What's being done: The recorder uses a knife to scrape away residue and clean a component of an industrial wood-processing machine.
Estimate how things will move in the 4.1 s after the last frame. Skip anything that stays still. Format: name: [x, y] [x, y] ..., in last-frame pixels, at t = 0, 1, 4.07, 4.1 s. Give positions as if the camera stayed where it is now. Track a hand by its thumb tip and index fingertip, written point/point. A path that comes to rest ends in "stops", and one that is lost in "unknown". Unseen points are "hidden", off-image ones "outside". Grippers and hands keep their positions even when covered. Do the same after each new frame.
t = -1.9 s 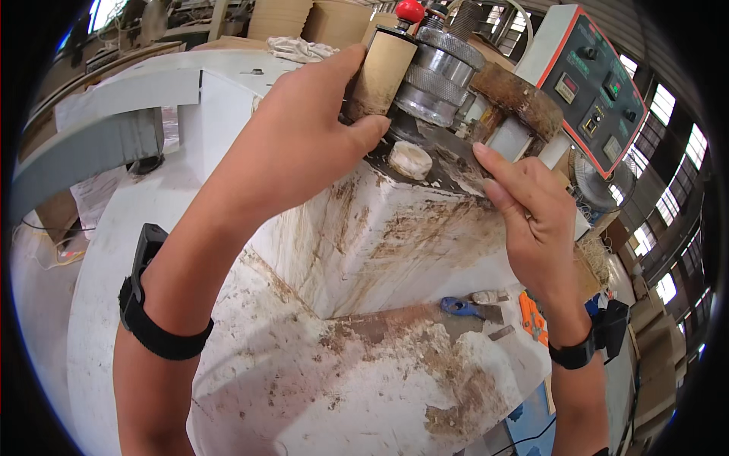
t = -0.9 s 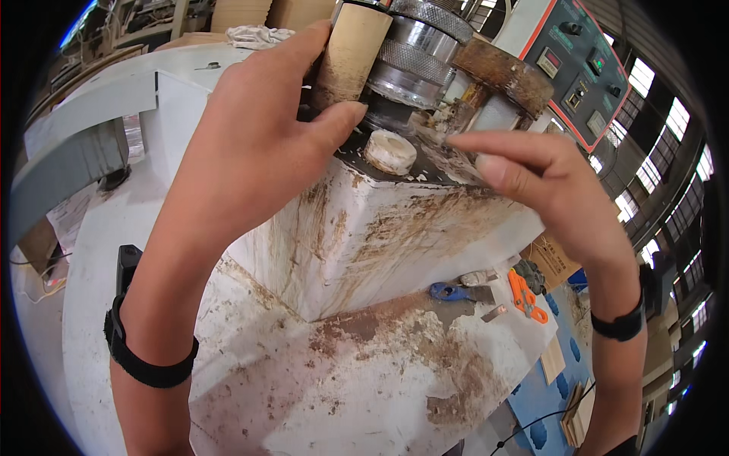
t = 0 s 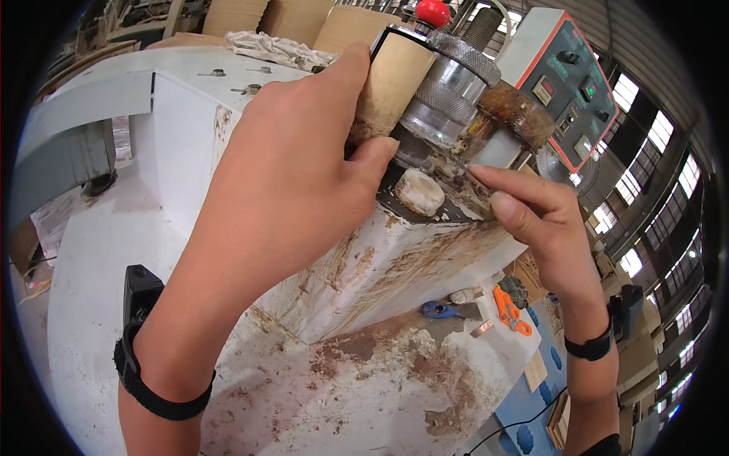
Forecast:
metal utility knife: [478, 185] [490, 202] [506, 220] [496, 222]
beige roller with red ball knob: [391, 83] [376, 86] [351, 68] [346, 68]
left hand: [365, 145]/[363, 67] [362, 142]/[363, 62] [360, 109]/[344, 88] [354, 113]/[340, 89]
right hand: [492, 200]/[476, 170] [513, 192]/[472, 187] [539, 242]/[519, 194] [513, 255]/[493, 207]

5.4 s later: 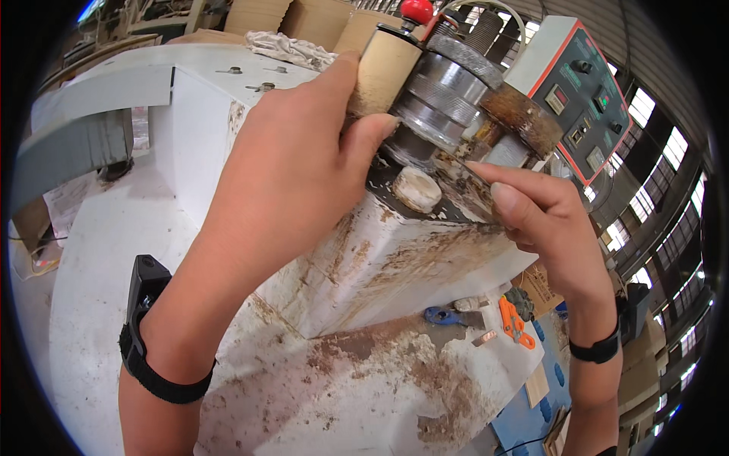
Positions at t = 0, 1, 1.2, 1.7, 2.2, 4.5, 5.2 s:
metal utility knife: [478, 182] [477, 190] [481, 187] [492, 193] [494, 256] hidden hidden
beige roller with red ball knob: [384, 72] [382, 74] [383, 75] [372, 74] [363, 82] [357, 62] [343, 71]
left hand: [371, 121]/[364, 88] [370, 121]/[360, 80] [370, 123]/[362, 80] [368, 119]/[360, 71] [372, 119]/[364, 73] [379, 88]/[361, 78] [352, 104]/[338, 77]
right hand: [499, 189]/[476, 172] [484, 214]/[481, 173] [491, 202]/[481, 165] [505, 182]/[470, 182] [525, 241]/[467, 236] [583, 181]/[569, 155] [616, 125]/[622, 119]

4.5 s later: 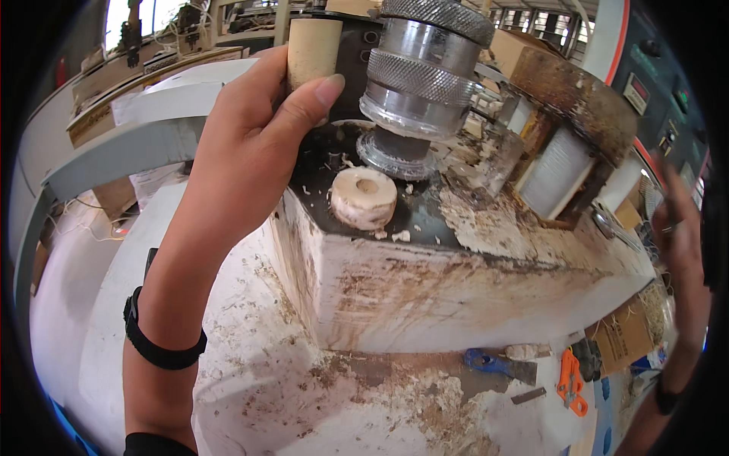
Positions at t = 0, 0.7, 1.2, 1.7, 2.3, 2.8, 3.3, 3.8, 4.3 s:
metal utility knife: hidden hidden hidden hidden [455, 194] [472, 203] [469, 196] [459, 231] [448, 225]
beige roller with red ball knob: [313, 57] [311, 70] [284, 70] [293, 68] [337, 66] [342, 62] [346, 63] [337, 63] [349, 52]
left hand: [335, 78]/[338, 72] [313, 102]/[317, 77] [295, 96]/[305, 78] [315, 96]/[321, 79] [327, 113]/[334, 78] [329, 118]/[328, 80] [332, 120]/[332, 73] [341, 113]/[319, 105] [342, 114]/[332, 79]

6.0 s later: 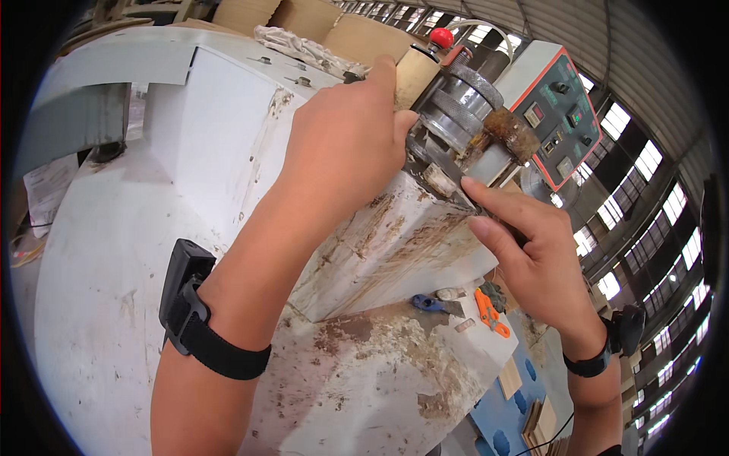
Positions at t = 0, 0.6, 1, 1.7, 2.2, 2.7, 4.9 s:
metal utility knife: [469, 199] [485, 181] [495, 201] [481, 192] [488, 218] [520, 246] hidden
beige roller with red ball knob: [415, 79] [416, 75] [414, 77] [406, 79] [397, 77] [381, 71] [352, 48]
left hand: [404, 115]/[384, 78] [406, 116]/[384, 72] [407, 118]/[381, 89] [395, 113]/[388, 65] [400, 101]/[419, 46] [400, 139]/[384, 117] [372, 76]/[353, 59]
right hand: [481, 225]/[473, 186] [479, 165]/[462, 157] [494, 227]/[475, 193] [483, 175]/[457, 170] [492, 254]/[478, 206] [518, 273]/[513, 230] unknown

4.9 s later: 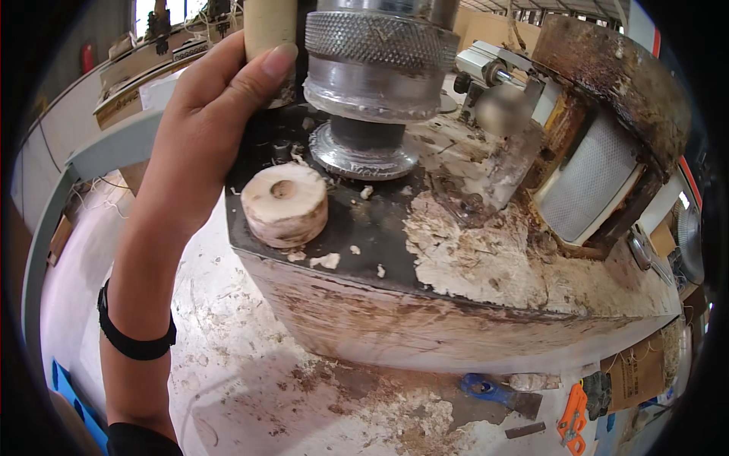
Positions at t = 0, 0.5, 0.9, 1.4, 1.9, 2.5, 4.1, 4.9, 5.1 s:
metal utility knife: hidden hidden [525, 292] [492, 228] [494, 214] [500, 237] [483, 309] [442, 250] [451, 232]
beige roller with red ball knob: [271, 34] [297, 42] [325, 35] [344, 20] [345, 23] [340, 24] [353, 29] [339, 14] [342, 18]
left hand: [277, 57]/[299, 43] [297, 57]/[303, 59] [318, 76]/[316, 64] [333, 81]/[318, 79] [326, 86]/[319, 65] [329, 84]/[313, 77] [327, 92]/[315, 27] [313, 81]/[302, 23] [320, 82]/[307, 18]

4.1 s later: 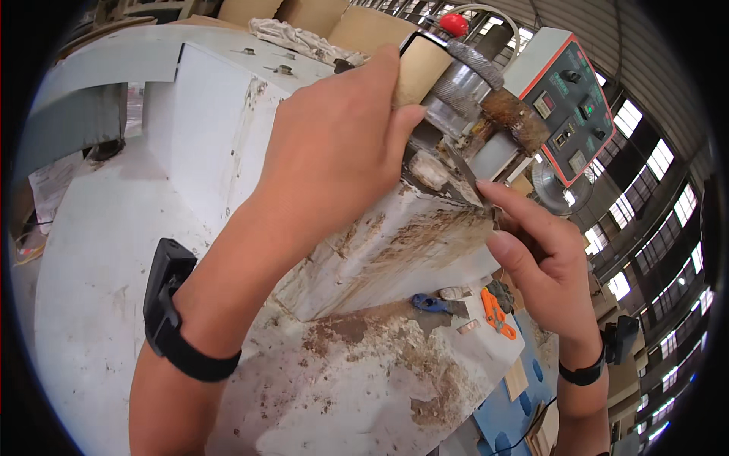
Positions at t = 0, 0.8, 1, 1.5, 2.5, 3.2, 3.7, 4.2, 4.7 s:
metal utility knife: [490, 205] [472, 188] [475, 181] [473, 183] [487, 179] [494, 229] [501, 283] [506, 286] [493, 303]
beige roller with red ball knob: [419, 72] [406, 53] [403, 55] [393, 59] [391, 59] [393, 79] [415, 78] stops
left hand: [408, 108]/[398, 58] [387, 93]/[376, 43] [388, 95]/[378, 40] [386, 92]/[370, 65] [382, 92]/[368, 47] [381, 96]/[380, 56] [366, 117]/[397, 100] [355, 131]/[370, 124] [479, 299]/[461, 294]
right hand: [495, 241]/[486, 190] [473, 212]/[471, 168] [483, 192]/[472, 167] [488, 199]/[469, 178] [476, 158]/[454, 146] [503, 264]/[484, 210] [502, 307]/[495, 259] [505, 308]/[500, 270] [492, 312]/[494, 297]

